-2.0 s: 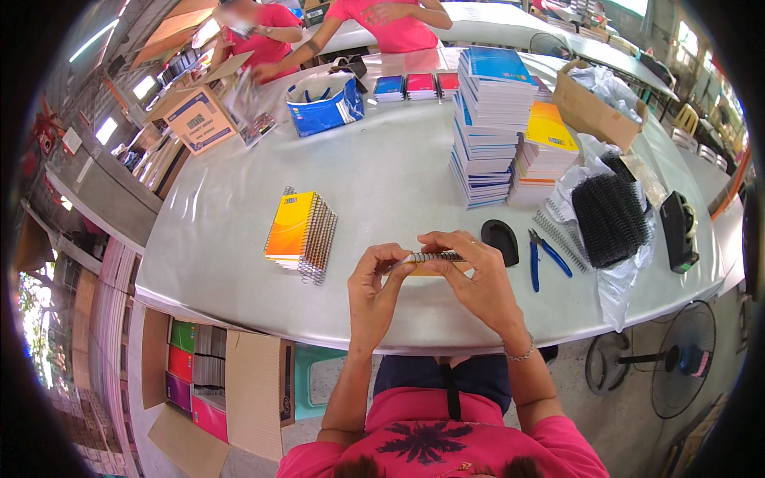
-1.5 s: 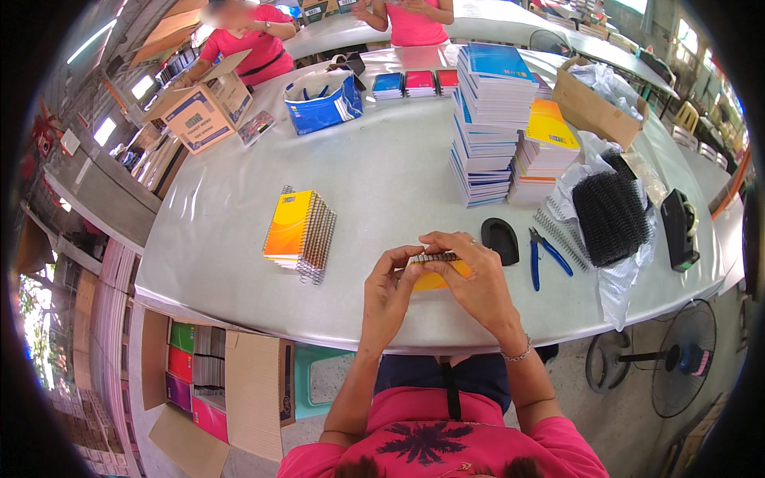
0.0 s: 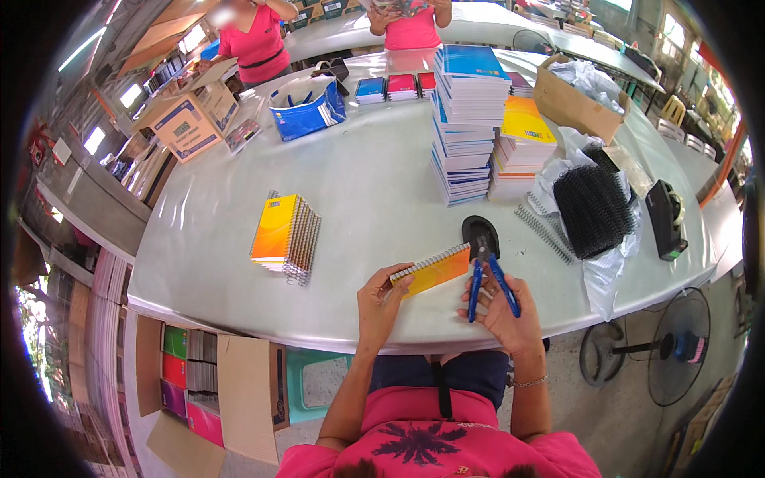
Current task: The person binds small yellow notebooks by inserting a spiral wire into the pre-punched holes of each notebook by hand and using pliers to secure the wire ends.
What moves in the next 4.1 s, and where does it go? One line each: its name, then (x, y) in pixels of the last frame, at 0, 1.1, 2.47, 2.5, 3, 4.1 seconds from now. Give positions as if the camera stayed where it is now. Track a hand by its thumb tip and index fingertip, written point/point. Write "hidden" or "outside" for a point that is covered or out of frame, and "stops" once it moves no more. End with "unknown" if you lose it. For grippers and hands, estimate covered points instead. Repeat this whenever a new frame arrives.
yellow spiral notebook: (433, 271) (409, 252) (269, 223) stops
blue-handled pliers: (488, 275) (400, 296) (531, 255) (531, 255) (527, 253) (528, 260)
left hand: (410, 277)/(409, 265) (381, 265)/(381, 246) (243, 231)/(238, 231) (244, 232)/(239, 232) (295, 221)/(254, 204) (311, 213)/(280, 174)
right hand: (508, 276)/(478, 268) (402, 315)/(406, 269) (517, 269)/(545, 247) (517, 269)/(545, 248) (515, 266)/(542, 244) (532, 120)/(538, 119)

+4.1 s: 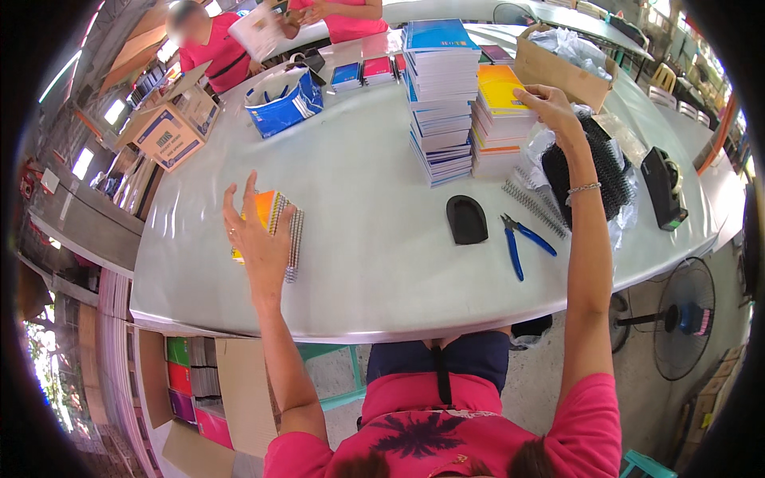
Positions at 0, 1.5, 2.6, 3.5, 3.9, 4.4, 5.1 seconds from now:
small yellow notebook: (503, 90) (392, 251) (391, 249) (392, 250) (389, 248) stops
black spiral wire: hidden (614, 161) (586, 174) (459, 241) stops
left hand: (289, 208)/(253, 174) (401, 260)/(390, 239) (424, 249)/(400, 240) (421, 254)/(407, 241) (418, 254)/(404, 239) stops
right hand: (512, 91)/(519, 90) (605, 172)/(608, 165) (580, 166)/(595, 149) (437, 246)/(433, 236) (440, 240)/(434, 234) (441, 245)/(434, 229) (436, 244)/(429, 241)

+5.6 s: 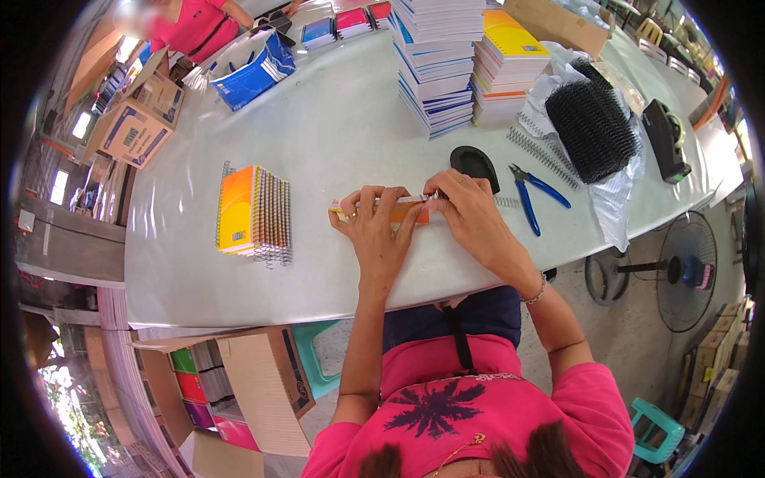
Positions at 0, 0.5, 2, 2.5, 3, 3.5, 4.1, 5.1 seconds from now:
small yellow notebook: (387, 212) (383, 209) (396, 213) (397, 217) (392, 213) (398, 214) stops
black rubber pad: (475, 167) (475, 167) (458, 172) (440, 201) (432, 190) (431, 192) (420, 174) (404, 182)
black spiral wire: (471, 200) (469, 201) (467, 222) (464, 227) (450, 223) (449, 221) (441, 211) (416, 208)
left hand: (420, 207)/(405, 197) (406, 204)/(366, 177) (412, 219)/(365, 192) (412, 222)/(361, 186) (420, 224)/(355, 179) (414, 223)/(357, 177) (414, 219)/(366, 177) (408, 219)/(372, 177)
right hand: (436, 203)/(431, 194) (423, 204)/(423, 195) (456, 207)/(456, 174) (447, 203)/(443, 191) (438, 218)/(438, 203) (440, 212)/(435, 203) (425, 207)/(426, 195) (416, 204)/(415, 192)

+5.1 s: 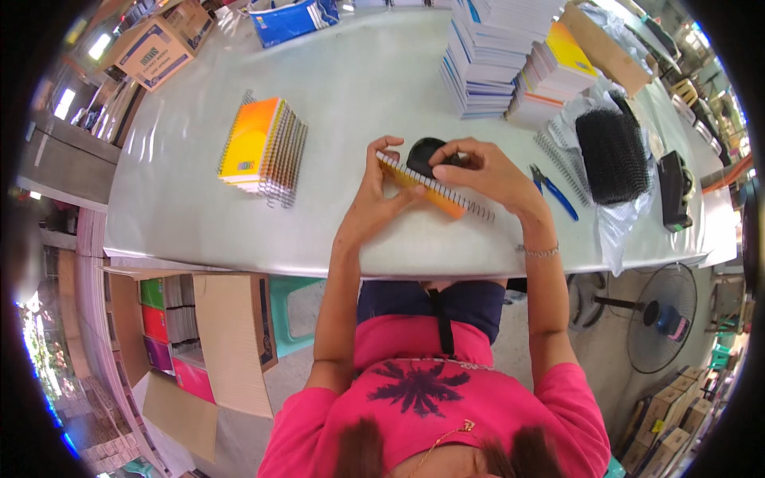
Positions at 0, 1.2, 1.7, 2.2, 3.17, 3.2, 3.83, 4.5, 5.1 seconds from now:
small yellow notebook: (421, 188) (439, 193) (437, 195) (434, 188) (231, 117) (230, 121) (253, 140) stops
small yellow notebook: (570, 50) (570, 50) (570, 50) (570, 50) (570, 50) (570, 50) (570, 50) (570, 50) (612, 59)
blue-handled pliers: (547, 190) (531, 195) (416, 227) (405, 225) (524, 187) (525, 186) (523, 187) (535, 193) (535, 193)
black rubber pad: (432, 157) (480, 144) stops
black spiral wire: (435, 185) (447, 179) (444, 179) (433, 174) (244, 86) (240, 91) hidden hidden hidden
left hand: (425, 193)/(398, 144) (407, 188)/(403, 179) (401, 192)/(402, 175) (392, 198)/(399, 181) (197, 86)/(216, 76) (199, 82)/(220, 72) (262, 113)/(262, 97) (267, 105)/(262, 85) (417, 93)/(414, 45)
right hand: (440, 180)/(439, 169) (515, 218)/(537, 188) (413, 252)/(422, 218) (408, 251)/(414, 224) (520, 197)/(531, 178) (521, 197)/(531, 178) (519, 198)/(529, 178) (599, 85)/(596, 81) (616, 78)/(614, 79)

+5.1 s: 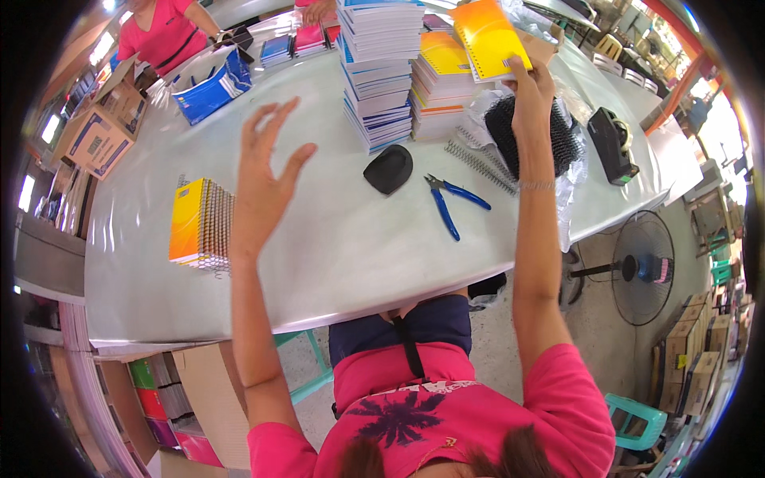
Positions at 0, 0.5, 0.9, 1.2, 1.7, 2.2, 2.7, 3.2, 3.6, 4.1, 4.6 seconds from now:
small yellow notebook: (490, 38) (365, 188) (340, 220) (340, 218) (338, 221) (338, 217) (337, 214) (336, 214) (328, 221) (324, 229) (328, 229)
black rubber pad: (388, 170) (388, 170) (388, 170) (388, 170) (388, 170) (388, 170) (388, 170) (388, 170) (381, 171) (402, 205) (384, 213)
black spiral wire: hidden hidden (567, 128) (571, 128) (556, 125) (418, 210) (411, 205) (411, 196) (403, 212) (409, 239) (417, 240)
left hand: (304, 145)/(291, 101) (333, 199)/(337, 178) (365, 226)/(337, 210) (383, 216)/(342, 204) (373, 216)/(341, 210) (373, 216)/(347, 207) (370, 213)/(346, 202) (351, 207)/(334, 192) (341, 220)/(314, 206) (359, 236)/(311, 211) (359, 236)/(313, 209)
right hand: (504, 55)/(504, 57) (535, 127)/(542, 118) (558, 136)/(563, 133) (565, 135)/(568, 133) (548, 124)/(553, 102) (394, 215)/(390, 199) (390, 207)/(388, 199) (378, 200)/(381, 195) (374, 190)/(383, 175) (413, 209)/(378, 206) (385, 224)/(375, 213)

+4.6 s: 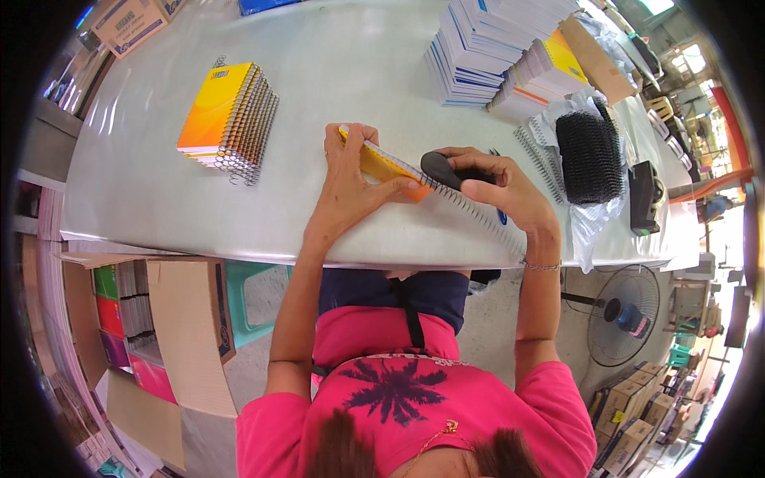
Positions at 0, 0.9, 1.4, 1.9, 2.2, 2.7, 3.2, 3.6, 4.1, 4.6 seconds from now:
small yellow notebook: (385, 165) (381, 169) (382, 169) (382, 169) (384, 168) (387, 171) (394, 175) stops
black rubber pad: (452, 171) (480, 142) (480, 142) (480, 142) (481, 149) (443, 166) (441, 162) (435, 175) (430, 176) (430, 147)
black spiral wire: (472, 210) (478, 181) (474, 179) (462, 181) (457, 209) (456, 192) (461, 208) (446, 208) (431, 202) (426, 189)
left hand: (411, 184)/(372, 138) (415, 177)/(366, 148) (411, 177)/(367, 140) (411, 182)/(370, 142) (405, 183)/(356, 123) (408, 187)/(355, 117) (405, 187)/(366, 134) (404, 183)/(366, 142) (398, 185)/(367, 145) (400, 189)/(374, 146)
right hand: (458, 183)/(442, 166) (439, 174)/(435, 168) (426, 172)/(429, 166) (421, 181)/(427, 157) (476, 173)/(480, 138) (444, 186)/(437, 168) (440, 197)/(437, 155) (447, 192)/(430, 172) (439, 193)/(425, 164) (425, 171)/(435, 145)

